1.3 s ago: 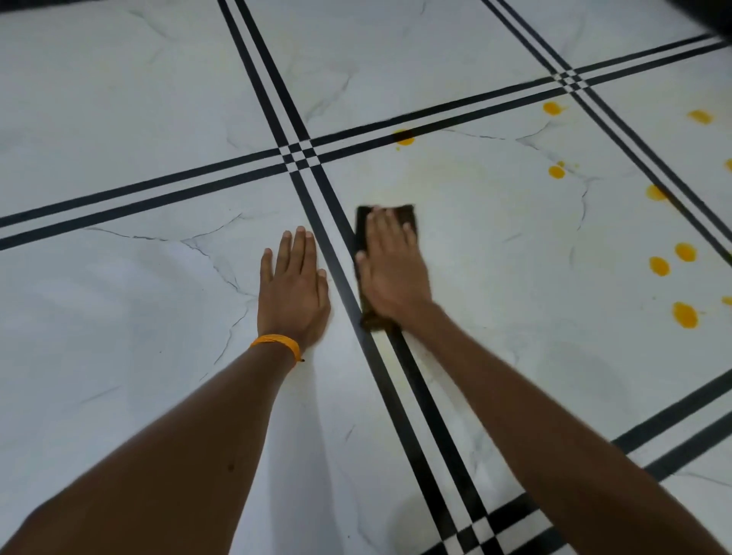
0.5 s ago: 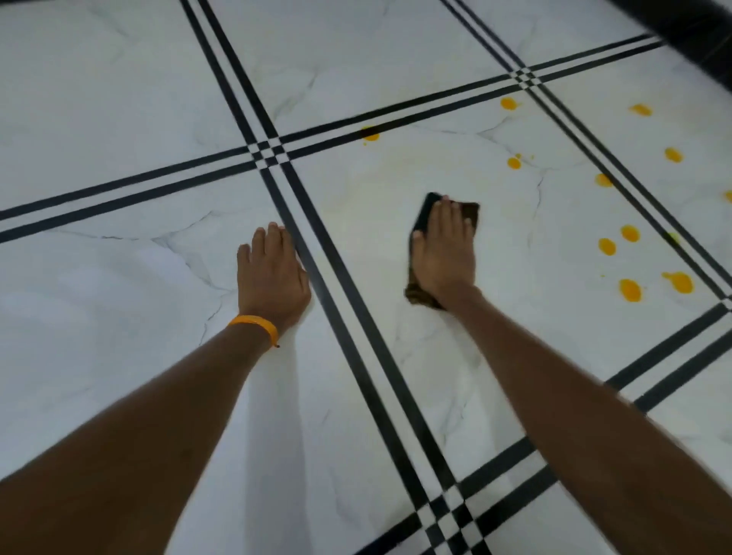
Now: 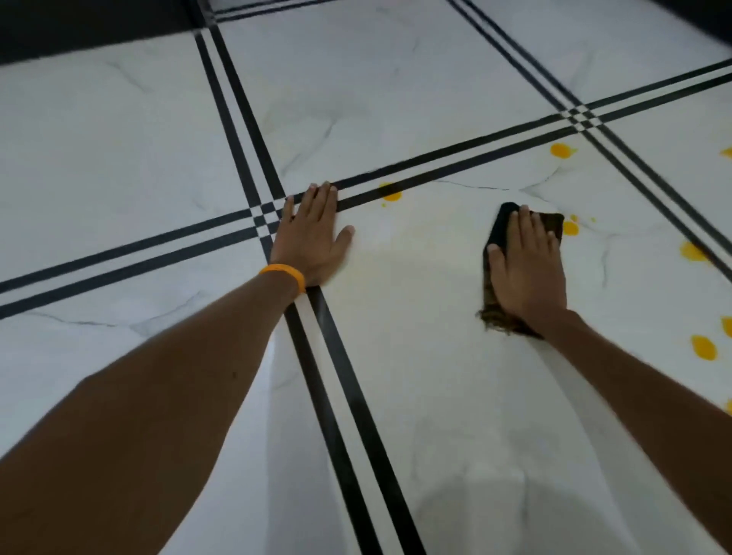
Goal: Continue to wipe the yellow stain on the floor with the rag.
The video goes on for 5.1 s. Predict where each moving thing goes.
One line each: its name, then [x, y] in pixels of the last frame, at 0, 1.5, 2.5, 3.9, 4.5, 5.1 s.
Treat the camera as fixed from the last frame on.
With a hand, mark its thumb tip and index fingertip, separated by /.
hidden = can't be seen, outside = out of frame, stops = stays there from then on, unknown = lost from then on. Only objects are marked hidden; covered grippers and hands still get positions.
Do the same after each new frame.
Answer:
green and yellow plaid rag: [522, 270] [485, 202] [599, 281] [635, 228] [621, 349] outside
left hand: [348, 226]/[331, 189] [331, 220]/[327, 187] [444, 237]/[431, 206] [522, 245]/[518, 209] [519, 245]/[516, 211] [616, 285]/[608, 245]
right hand: [496, 245]/[519, 217] [462, 180]/[485, 161] [583, 254]/[610, 236] [623, 203]/[654, 188] [602, 325]/[621, 290] outside

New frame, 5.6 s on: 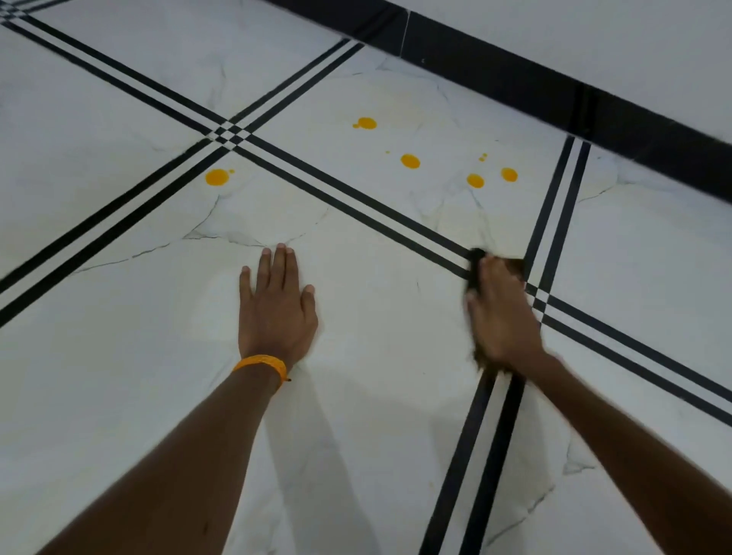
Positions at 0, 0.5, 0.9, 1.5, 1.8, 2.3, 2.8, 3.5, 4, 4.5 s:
green and yellow plaid rag: [496, 309] [478, 273] [428, 273] [363, 256] [392, 287] [336, 165] [289, 139] [199, 204] [228, 226] [391, 218]
left hand: [303, 287]/[283, 251] [304, 286]/[285, 249] [305, 287]/[286, 250] [303, 290]/[286, 256] [232, 246]/[215, 217] [161, 202]/[145, 174] [159, 204]/[144, 174] [157, 201]/[144, 174] [159, 205]/[145, 176] [160, 208]/[147, 180]
right hand: [471, 290]/[488, 260] [451, 253]/[472, 229] [404, 258]/[418, 230] [341, 241]/[361, 213] [364, 269]/[380, 237] [309, 150]/[329, 132] [259, 123]/[279, 105] [168, 192]/[178, 164] [199, 222]/[200, 191] [366, 204]/[379, 180]

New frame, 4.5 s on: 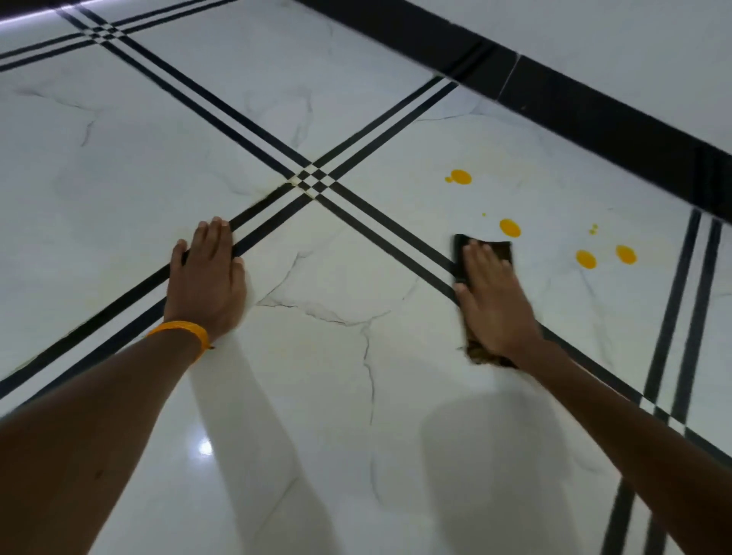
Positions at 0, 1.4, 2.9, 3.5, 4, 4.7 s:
green and yellow plaid rag: [487, 300] [559, 227] [431, 182] [427, 210] [477, 253] [557, 360]
left hand: [233, 262]/[223, 228] [414, 254]/[393, 220] [413, 241]/[396, 209] [411, 243]/[394, 211] [407, 246]/[392, 214] [373, 315]/[356, 277]
right hand: [462, 283]/[475, 251] [547, 206]/[560, 199] [416, 170]/[418, 148] [413, 200]/[413, 173] [461, 240]/[468, 211] [533, 340]/[536, 300]

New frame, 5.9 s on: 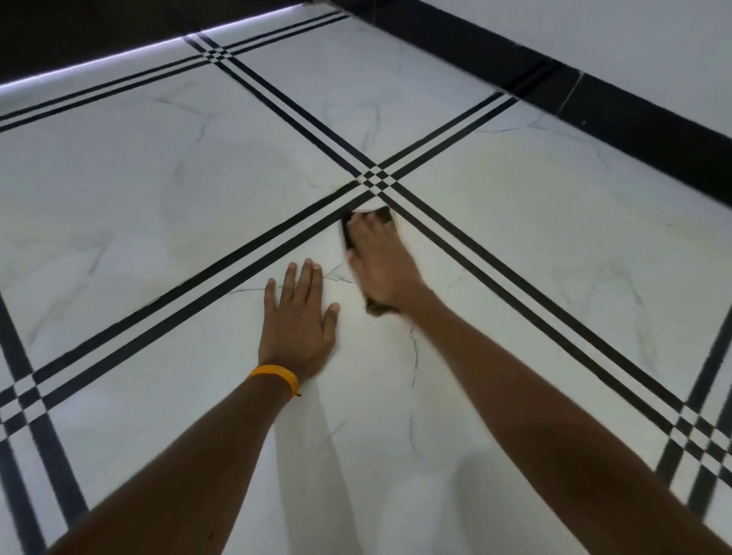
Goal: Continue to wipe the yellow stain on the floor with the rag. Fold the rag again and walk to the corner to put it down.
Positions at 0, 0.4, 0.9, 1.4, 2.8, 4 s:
green and yellow plaid rag: [374, 260] [411, 325] [426, 329] [459, 282] [448, 263] [545, 251]
left hand: [332, 304]/[316, 267] [330, 303]/[315, 267] [366, 288]/[358, 305] [352, 248]/[364, 328] [442, 177]/[438, 195] [503, 180]/[511, 210]
right hand: [353, 249]/[360, 223] [426, 299]/[439, 280] [416, 282]/[431, 281] [437, 174]/[402, 177] [530, 177]/[528, 177] [655, 136]/[611, 160]

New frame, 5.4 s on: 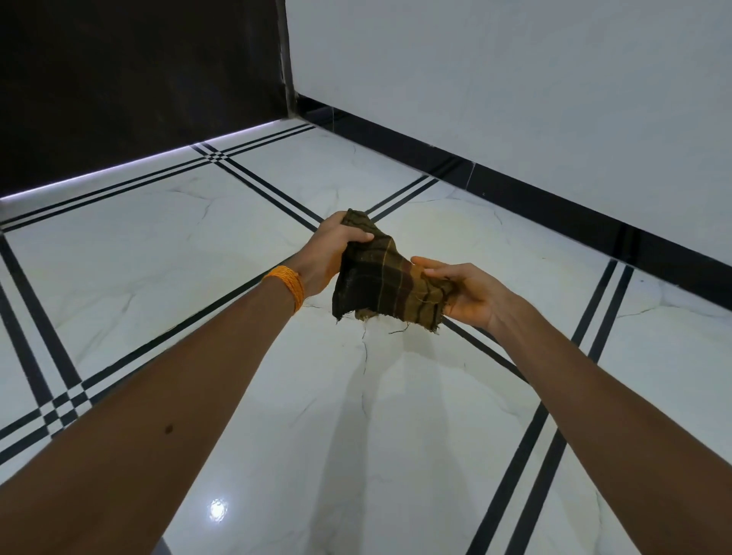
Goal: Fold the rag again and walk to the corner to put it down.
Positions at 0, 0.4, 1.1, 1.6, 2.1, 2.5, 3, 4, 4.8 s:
green and yellow plaid rag: [387, 280] [383, 278] [405, 279] [412, 271] [406, 284] [410, 278] [426, 228] [422, 251] [411, 280]
left hand: [370, 238]/[366, 223] [365, 233]/[369, 213] [367, 252]/[366, 236] [366, 250]/[364, 240] [385, 210]/[389, 229] [364, 255]/[369, 222] [373, 192]/[377, 162] [387, 233]/[378, 206] [383, 228]/[356, 216]
right hand: [425, 274]/[413, 261] [423, 292]/[399, 262] [438, 262]/[443, 237] [449, 249]/[459, 249] [460, 238]/[407, 275] [440, 272]/[430, 259] [474, 209]/[458, 208] [451, 241]/[460, 233] [405, 256]/[394, 234]

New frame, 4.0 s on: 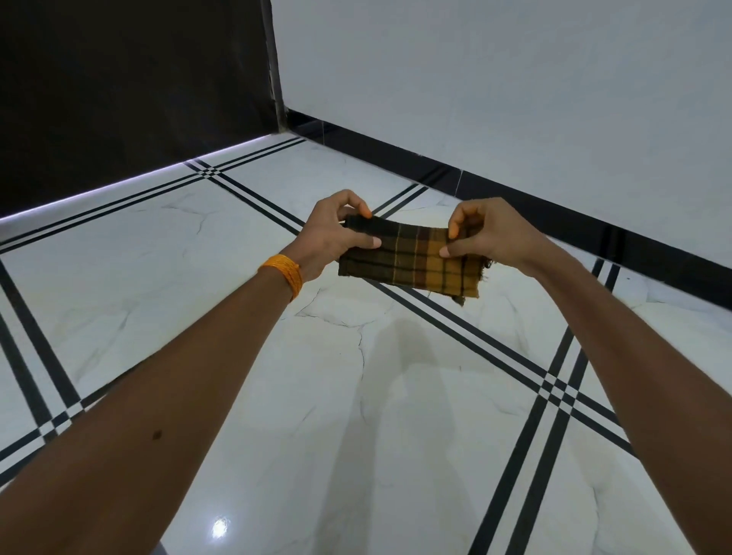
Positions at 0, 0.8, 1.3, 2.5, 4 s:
green and yellow plaid rag: [412, 257] [403, 286] [395, 210] hidden hidden
left hand: [378, 241]/[368, 216] [374, 237]/[348, 226] [375, 179]/[382, 185] unknown
right hand: [440, 247]/[447, 239] [396, 263]/[385, 242] [387, 170]/[388, 171] unknown

